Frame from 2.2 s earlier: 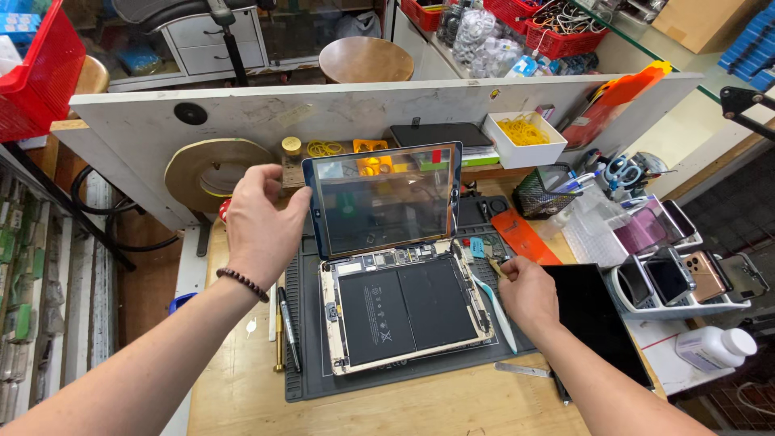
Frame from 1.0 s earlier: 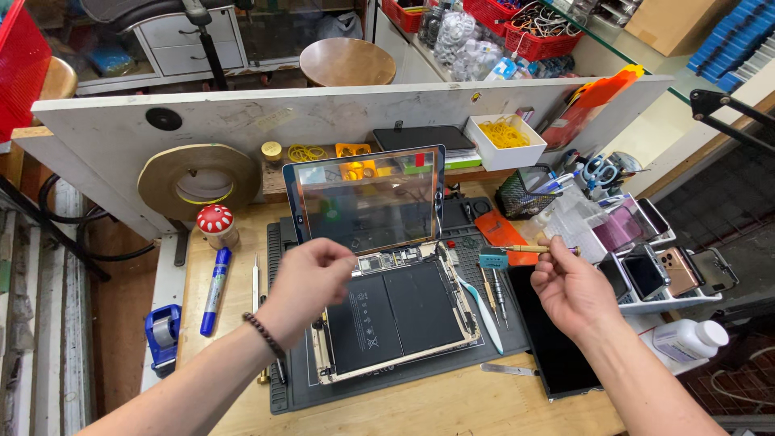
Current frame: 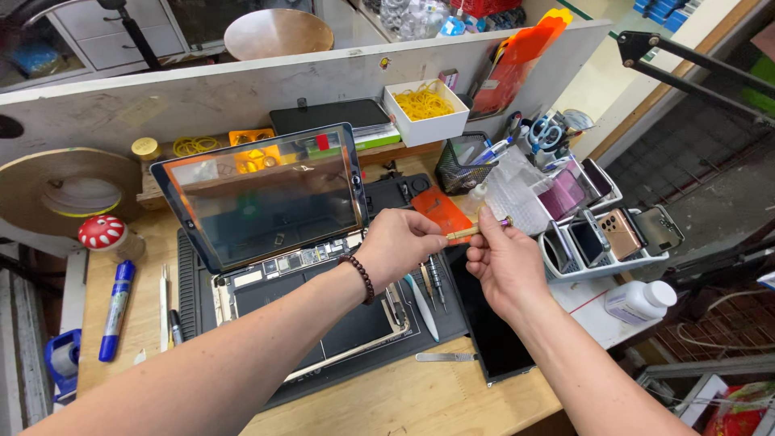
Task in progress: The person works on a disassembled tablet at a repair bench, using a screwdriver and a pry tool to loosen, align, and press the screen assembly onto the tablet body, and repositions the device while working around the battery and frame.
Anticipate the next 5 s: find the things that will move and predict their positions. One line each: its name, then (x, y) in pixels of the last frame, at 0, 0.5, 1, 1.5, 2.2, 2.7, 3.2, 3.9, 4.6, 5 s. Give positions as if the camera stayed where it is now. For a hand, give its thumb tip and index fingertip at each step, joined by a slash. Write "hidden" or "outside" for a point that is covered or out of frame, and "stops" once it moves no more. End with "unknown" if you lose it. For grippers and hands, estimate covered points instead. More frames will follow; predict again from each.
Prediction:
gold precision screwdriver: (470, 231) (414, 233) (310, 257) (319, 267) (375, 260) (400, 249) (335, 239) (339, 228) (309, 245) (305, 247)
left hand: (442, 244)/(435, 240) (284, 283)/(291, 285) (281, 281)/(289, 284) (296, 295)/(309, 301) (187, 291)/(188, 279) (213, 253)/(218, 238) (267, 288)/(283, 266) (276, 287)/(278, 282) (245, 273)/(234, 258) (268, 275)/(265, 269)
right hand: (489, 211)/(484, 230) (430, 209)/(423, 230) (322, 223)/(312, 246) (290, 298)/(299, 286) (347, 282)/(357, 270) (370, 257)/(376, 252) (321, 241)/(353, 197) (321, 228)/(340, 212) (298, 246)/(306, 235) (295, 249)/(301, 237)

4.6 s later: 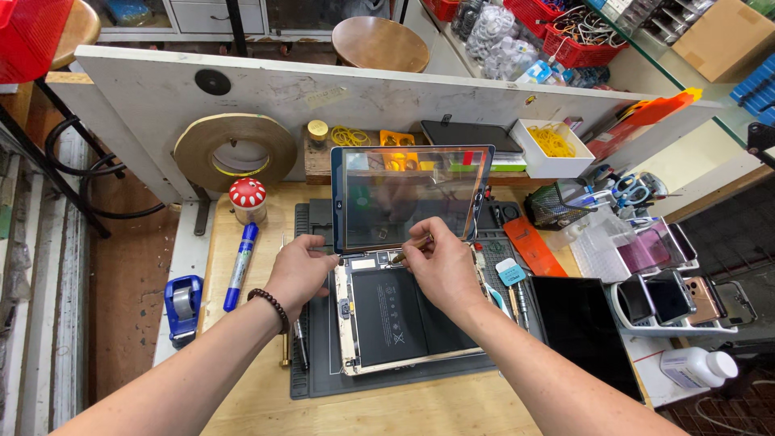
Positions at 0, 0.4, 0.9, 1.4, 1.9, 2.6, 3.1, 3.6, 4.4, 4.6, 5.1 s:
left hand: (337, 257)/(324, 241) (358, 264)/(350, 258) (371, 266)/(358, 258) stops
right hand: (405, 244)/(412, 236) (405, 247)/(411, 238) (384, 253)/(389, 246) (386, 255)/(391, 243) (390, 252)/(384, 240) (393, 251)/(386, 237) (397, 249)/(386, 234) (392, 255)/(389, 242) (394, 255)/(394, 242) (391, 256)/(392, 242) (388, 258)/(385, 244)

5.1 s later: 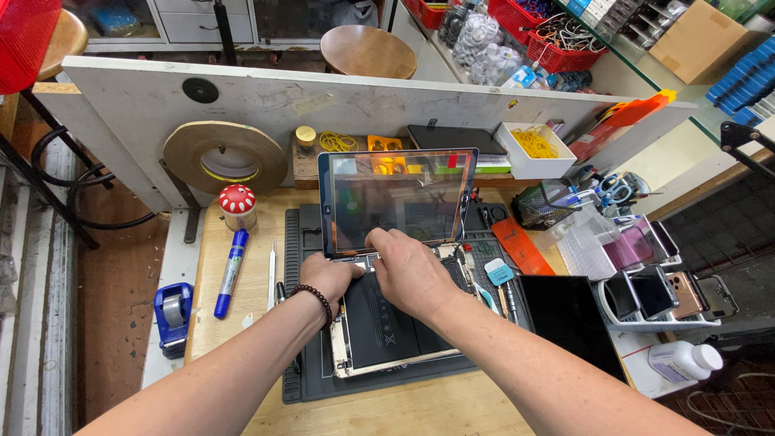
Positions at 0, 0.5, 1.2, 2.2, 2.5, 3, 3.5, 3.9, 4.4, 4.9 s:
gold precision screwdriver: hidden hidden (525, 263) (423, 291) (402, 292) (396, 296) (399, 296) (514, 276) (525, 279) (516, 278)
opened tablet with raised glass panel: (379, 274) (379, 274) (379, 274) (379, 274) (379, 274) (379, 274) (379, 274) (379, 274) (402, 269) (397, 270)
left hand: (361, 270)/(347, 263) (362, 270)/(348, 263) (326, 251)/(300, 238) (396, 296)/(396, 295) (367, 302)/(369, 308) (354, 327)/(354, 326) (346, 306)/(350, 307) (305, 177)/(294, 165) (321, 158)/(310, 159) (300, 183)/(292, 183)
right hand: (378, 260)/(375, 247) (380, 258)/(371, 247) (517, 253)/(520, 251) (440, 283)/(438, 290) (422, 285)/(414, 285) (416, 287)/(408, 290) (426, 296)/(419, 297) (521, 291)/(502, 284) (525, 291)/(514, 288) (517, 288)/(504, 287)

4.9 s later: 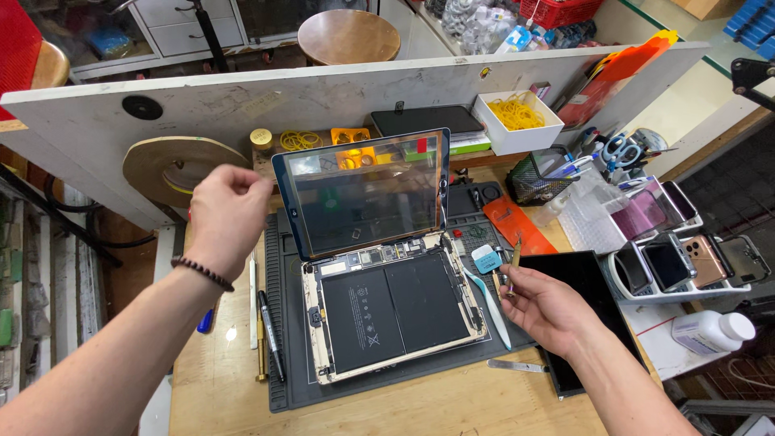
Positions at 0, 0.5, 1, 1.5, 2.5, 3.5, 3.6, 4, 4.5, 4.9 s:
gold precision screwdriver: (515, 259) (513, 261) (514, 266) (504, 270) (514, 268) (507, 269) (506, 269) (501, 273) (504, 263) (504, 272)
left hand: (271, 188)/(265, 188) (304, 267)/(306, 272) (325, 261)/(327, 260) (332, 261)/(329, 264) (335, 259)/(328, 264) (337, 260)/(328, 261) (337, 260)/(328, 261) (332, 263)/(331, 259) stops
right hand: (517, 269)/(504, 269) (514, 270)/(501, 271) (516, 276)/(504, 276) (510, 276)/(498, 278) (513, 277)/(502, 278) (506, 279)/(496, 279) (506, 279)/(496, 279) (494, 288)/(499, 290) (495, 280)/(498, 274) (505, 282)/(517, 270)

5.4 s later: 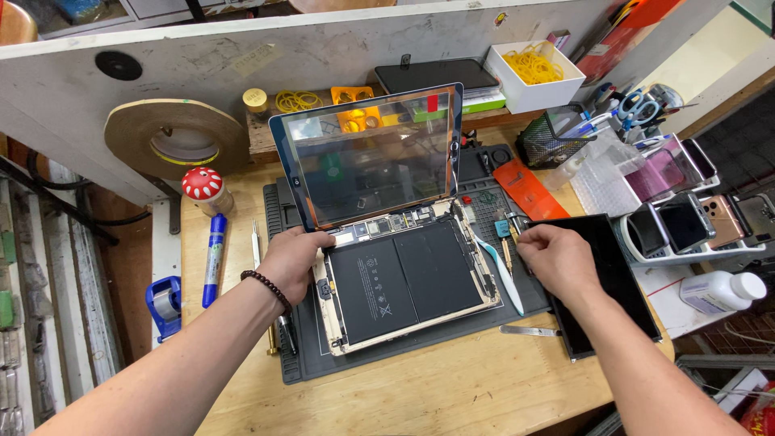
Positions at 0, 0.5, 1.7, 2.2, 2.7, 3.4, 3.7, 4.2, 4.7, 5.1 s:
teal and white toothbrush: (498, 260) (499, 264) (493, 245) (499, 243) (506, 238) (498, 237) stops
black tweezers: hidden hidden hidden hidden hidden (488, 262) (525, 235) (403, 236) (371, 248) (370, 247)
left hand: (330, 237)/(331, 233) (324, 244)/(320, 239) (263, 284)/(256, 286) (265, 287)/(248, 278) (257, 290)/(251, 293) (249, 293)/(243, 290) (255, 291)/(244, 288) (271, 255)/(259, 254) (324, 250)/(321, 235) (325, 253)/(326, 237)
right hand: (522, 251)/(523, 244) (510, 293)/(513, 267) (497, 278)/(507, 237) (497, 276)/(502, 238) (479, 274)/(479, 247) (487, 248)/(492, 255) (526, 234)/(515, 231) (408, 252)/(397, 240) (368, 255)/(370, 237) (368, 253)/(370, 236)

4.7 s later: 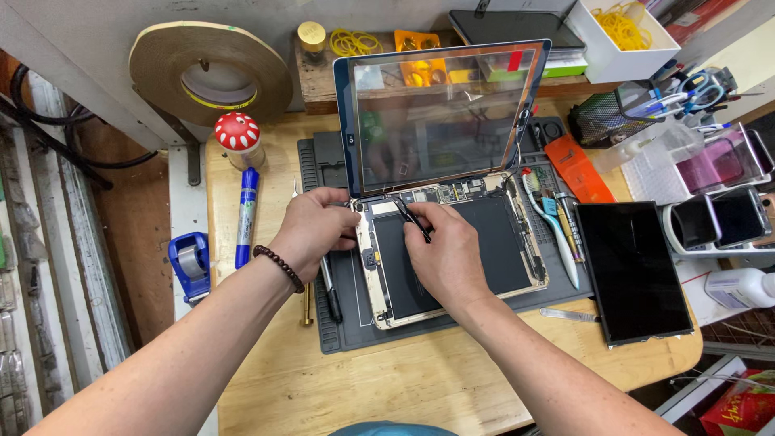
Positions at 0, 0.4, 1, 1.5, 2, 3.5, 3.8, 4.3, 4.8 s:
black tweezers: (412, 218) (410, 217) (411, 217) (412, 219) (559, 200) hidden hidden hidden hidden
left hand: (356, 216)/(351, 199) (358, 218)/(356, 202) (356, 220)/(354, 201) (356, 219)/(353, 202) (335, 188)/(327, 172) (348, 227)/(342, 204) stops
right hand: (409, 225)/(411, 207) (408, 223)/(410, 205) (406, 223)/(407, 207) (407, 223)/(407, 207) (548, 211)/(557, 204) (514, 214)/(504, 208) stops

